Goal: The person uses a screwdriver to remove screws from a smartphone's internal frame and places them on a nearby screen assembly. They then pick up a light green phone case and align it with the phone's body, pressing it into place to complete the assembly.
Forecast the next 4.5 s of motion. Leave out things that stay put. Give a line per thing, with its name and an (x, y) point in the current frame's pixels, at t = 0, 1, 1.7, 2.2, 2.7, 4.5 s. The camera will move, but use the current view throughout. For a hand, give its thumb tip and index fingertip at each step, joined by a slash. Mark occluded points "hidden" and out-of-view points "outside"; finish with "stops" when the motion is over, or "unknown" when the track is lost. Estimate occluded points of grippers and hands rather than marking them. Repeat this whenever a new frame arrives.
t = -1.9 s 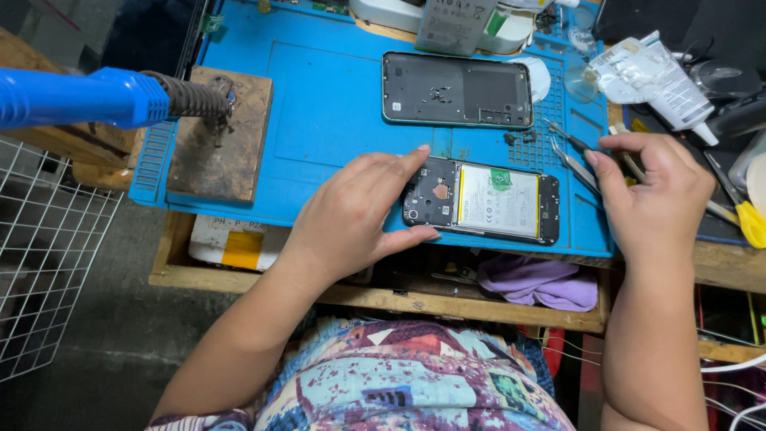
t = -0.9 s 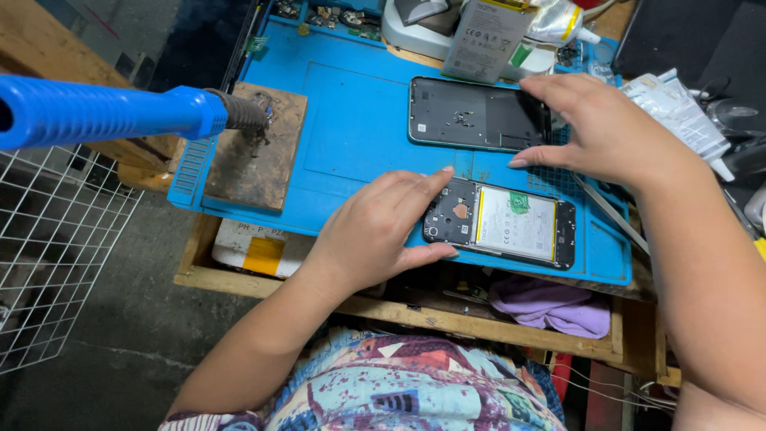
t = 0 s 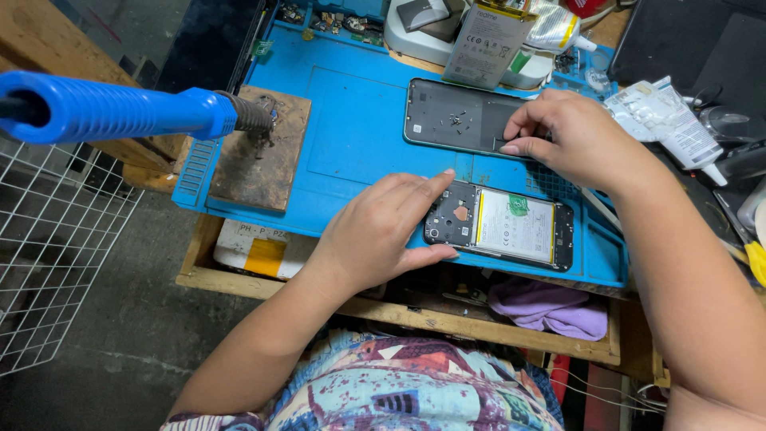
light green phone back cover: (475, 119) (477, 121) (415, 107) (373, 82) (358, 59) (736, 233)
small black SIM tray: (504, 146) (508, 173) stops
bunch of tiny screws: (457, 120) (457, 120) (388, 101) (349, 75) hidden (337, 78)
right hand: (508, 152)/(512, 137) (516, 170)/(523, 96) (445, 155)/(461, 106) (409, 123)/(419, 93) (411, 56)/(415, 94) (730, 316)/(764, 318)

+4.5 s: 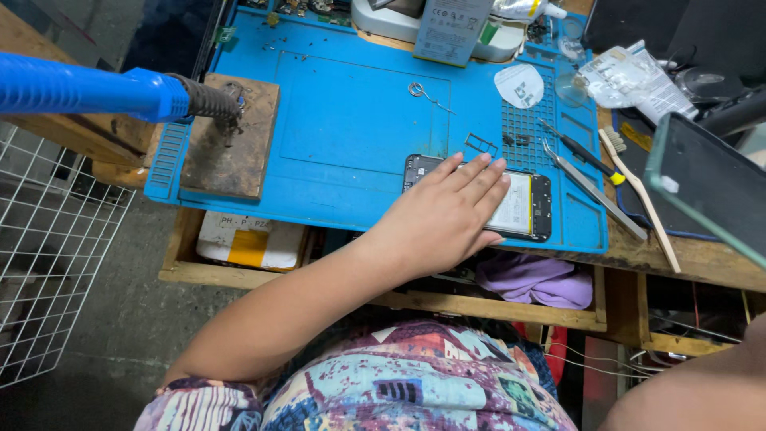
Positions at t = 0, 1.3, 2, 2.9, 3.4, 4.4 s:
light green phone back cover: (712, 186) (646, 259) (689, 224) (651, 185) (640, 187) (491, 183)
smartphone body with battery: (485, 199) (485, 203) (485, 203) (481, 191) (484, 190) (470, 215)
left hand: (498, 237)/(500, 180) (529, 267)/(550, 259) (462, 202)/(445, 195) (416, 161)/(421, 134) (416, 164)/(423, 137) (405, 158)/(417, 136)
right hand: (713, 270)/(745, 269) (527, 257)/(654, 187) (705, 286)/(684, 169) (666, 242)/(591, 185) (701, 215)/(603, 182) (514, 232)/(508, 175)

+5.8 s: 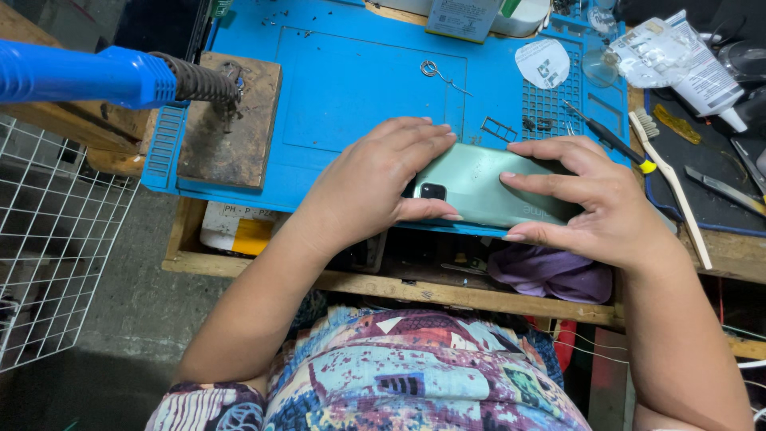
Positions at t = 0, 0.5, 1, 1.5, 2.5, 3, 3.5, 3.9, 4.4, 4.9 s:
light green phone back cover: (493, 187) (495, 185) (509, 187) (497, 188) (523, 191) (505, 198) (500, 200) (447, 194) (455, 165) (520, 151)
smartphone body with battery: (491, 192) hidden hidden hidden (523, 184) (505, 191) (500, 195) (445, 188) (452, 160) (519, 158)
left hand: (454, 217)/(450, 137) (452, 218)/(448, 136) (452, 214)/(450, 132) (452, 220)/(452, 134) (451, 180)/(452, 156) (429, 196)/(437, 179) (430, 199)/(435, 184) (427, 201)/(435, 177) (433, 209)/(423, 122) (443, 184)/(460, 150)
right hand: (515, 239)/(507, 180) (513, 241)/(504, 182) (447, 228)/(460, 140) (511, 249)/(539, 155) (553, 205)/(567, 163) (576, 211)/(581, 195) (559, 212)/(565, 193) (451, 207)/(453, 179) (490, 171)/(488, 157) (573, 195)/(609, 125)

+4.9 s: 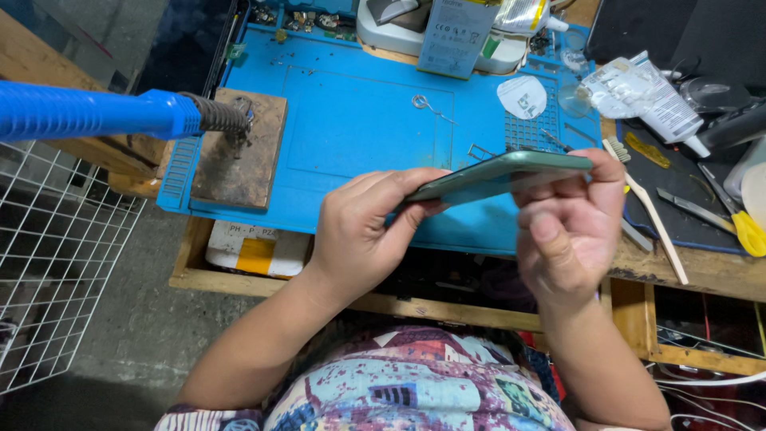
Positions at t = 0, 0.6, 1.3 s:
light green phone back cover: (500, 174) (469, 213) (458, 191)
smartphone body with battery: (500, 180) (469, 204) (457, 180)
left hand: (432, 204)/(445, 173) (437, 214)/(424, 187) (423, 211)/(408, 191)
right hand: (550, 212)/(580, 148) (507, 229)/(511, 209) (490, 260)/(491, 235)

